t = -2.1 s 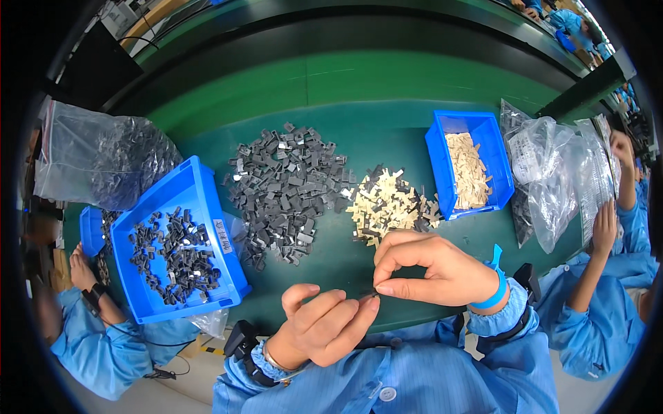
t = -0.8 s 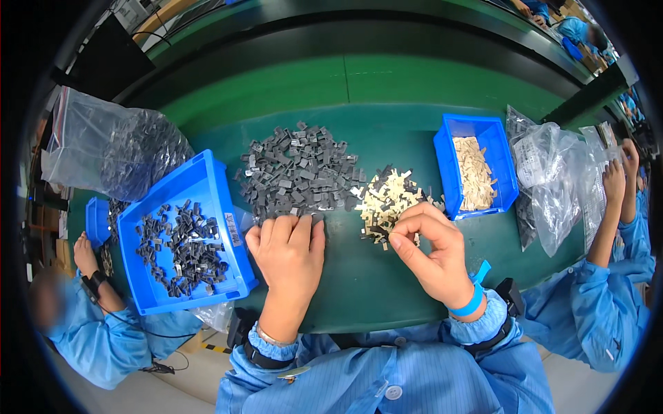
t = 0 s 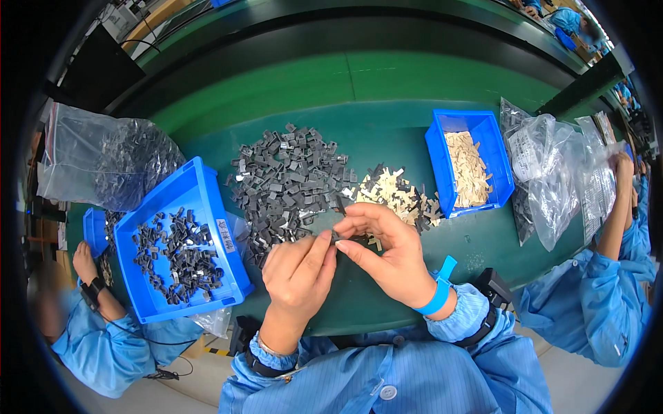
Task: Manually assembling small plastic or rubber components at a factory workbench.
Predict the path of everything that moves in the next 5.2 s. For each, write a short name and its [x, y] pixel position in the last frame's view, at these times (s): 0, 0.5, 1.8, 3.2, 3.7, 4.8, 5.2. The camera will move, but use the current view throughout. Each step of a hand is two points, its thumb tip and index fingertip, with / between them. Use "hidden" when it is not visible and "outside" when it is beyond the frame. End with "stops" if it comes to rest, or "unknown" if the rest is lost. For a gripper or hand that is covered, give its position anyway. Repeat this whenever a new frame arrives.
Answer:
small black plastic housing: [334, 237] [336, 239] [357, 265] [362, 264] [361, 268] [366, 276] [364, 280]
black adhesive flex strip: [337, 238] [344, 244] [368, 255] [371, 255] [366, 258] [366, 270] [367, 280]
left hand: [325, 245]/[326, 230] [339, 256]/[330, 231] [356, 279]/[352, 254] [360, 281]/[355, 256] [361, 282]/[357, 257] [356, 287]/[363, 264] [364, 288]/[365, 250]
right hand: [344, 245]/[348, 209] [348, 246]/[354, 221] [377, 266]/[375, 256] [377, 269]/[380, 263] [372, 268]/[375, 264] [377, 270]/[377, 271] [372, 269]/[375, 276]

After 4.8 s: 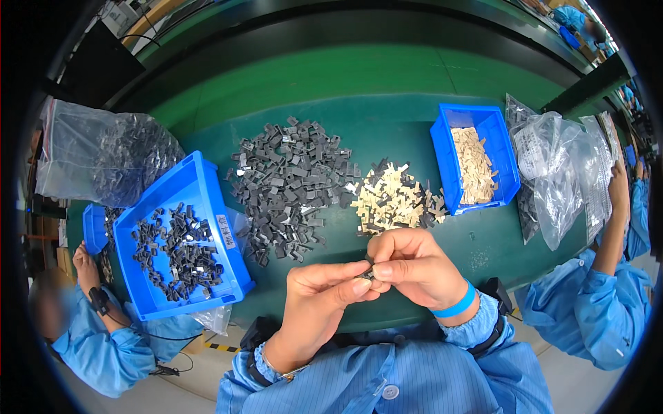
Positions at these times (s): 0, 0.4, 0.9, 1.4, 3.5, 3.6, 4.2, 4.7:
small black plastic housing: [369, 274] [368, 278] [368, 269] [223, 279] hidden hidden hidden hidden
black adhesive flex strip: [370, 268] [371, 278] [369, 269] [223, 279] hidden hidden hidden hidden
left hand: [359, 286]/[366, 262] [367, 287]/[368, 247] [355, 277]/[368, 256] [218, 286]/[222, 267] [356, 277]/[364, 271] [357, 276]/[365, 270] [352, 272]/[353, 259] [354, 271]/[359, 257]
right hand: [381, 268]/[381, 269] [376, 267]/[379, 274] [374, 260]/[377, 271] [386, 245]/[393, 231] [384, 264]/[374, 259] [383, 265]/[373, 261] [372, 271]/[365, 266] [369, 269]/[362, 263]

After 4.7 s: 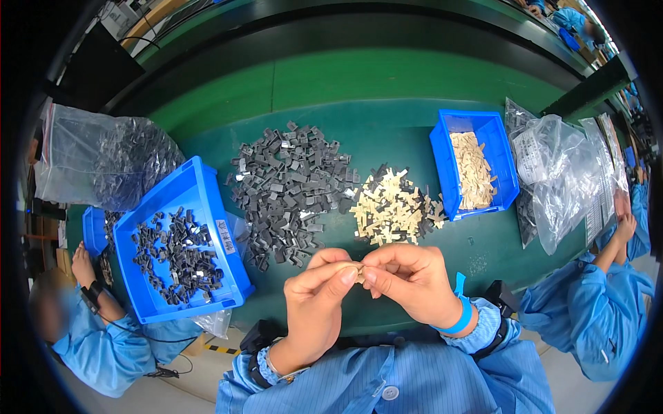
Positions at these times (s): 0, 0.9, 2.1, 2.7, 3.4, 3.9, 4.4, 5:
black adhesive flex strip: [359, 270] [360, 290] [390, 246] [366, 246] [374, 255] [371, 259] stops
small black plastic housing: hidden hidden [327, 231] [300, 234] [364, 269] [364, 271] [363, 275] [365, 276]
left hand: [353, 278]/[358, 264] [357, 298]/[364, 299] [327, 247]/[318, 226] [302, 239]/[298, 230] [362, 279]/[360, 250] [363, 285]/[363, 256] [365, 287]/[362, 259] [365, 289]/[364, 262]
right hand: [368, 275]/[361, 269] [502, 170]/[502, 164] [400, 245]/[402, 241] [381, 252]/[382, 250] [385, 265]/[384, 262] [378, 269]/[381, 263] [373, 274]/[380, 268] [373, 275]/[384, 272]

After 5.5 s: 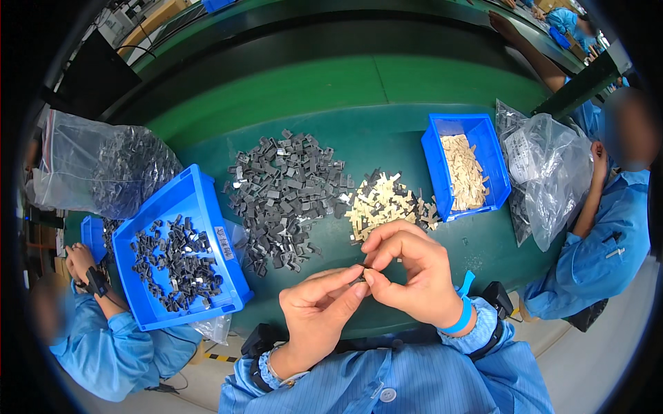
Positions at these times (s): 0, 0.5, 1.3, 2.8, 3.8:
beige-backed flex strip: hidden hidden hidden [377, 255] [369, 266]
left hand: [360, 290]/[359, 268] [358, 285]/[359, 263] [373, 292]/[372, 259] [368, 277]/[378, 254] [364, 273]/[371, 271]
right hand: [369, 276]/[381, 268] [373, 273]/[370, 269] [372, 276]/[375, 282] [387, 257]/[386, 249] [379, 267]/[378, 257]

